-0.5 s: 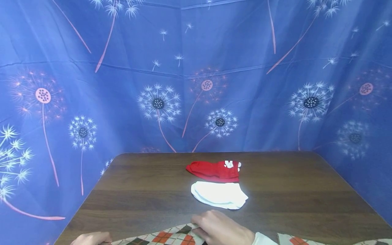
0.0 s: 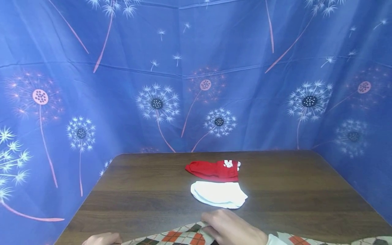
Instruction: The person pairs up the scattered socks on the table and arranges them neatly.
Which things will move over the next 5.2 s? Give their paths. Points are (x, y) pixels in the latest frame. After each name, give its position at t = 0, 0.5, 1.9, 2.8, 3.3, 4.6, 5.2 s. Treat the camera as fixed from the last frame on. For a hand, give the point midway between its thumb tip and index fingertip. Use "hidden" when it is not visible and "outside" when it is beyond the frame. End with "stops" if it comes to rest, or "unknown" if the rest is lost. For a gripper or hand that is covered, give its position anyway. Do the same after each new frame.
beige argyle sock: (168, 240) (177, 238) (209, 235) (221, 228) (229, 227) (234, 233) (239, 233)
left hand: outside outside (165, 233) (181, 222) (191, 221) (201, 223) (207, 228)
right hand: (205, 236) (216, 229) (252, 223) (264, 214) (270, 213) (270, 211) (260, 210)

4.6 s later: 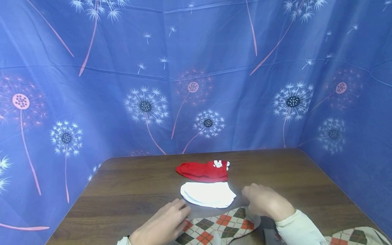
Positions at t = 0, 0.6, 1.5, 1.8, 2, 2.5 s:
beige argyle sock: (213, 229) (216, 228) (208, 222) stops
left hand: (190, 224) (196, 228) (227, 238) (236, 240) (244, 240) (251, 239)
right hand: (256, 208) (247, 208) (274, 200) (289, 206) (296, 206) (307, 202)

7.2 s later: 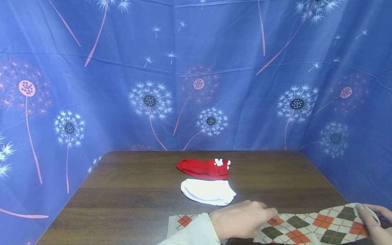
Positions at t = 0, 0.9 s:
beige argyle sock: (312, 228) (287, 218)
left hand: (273, 228) (243, 206)
right hand: (369, 209) (343, 203)

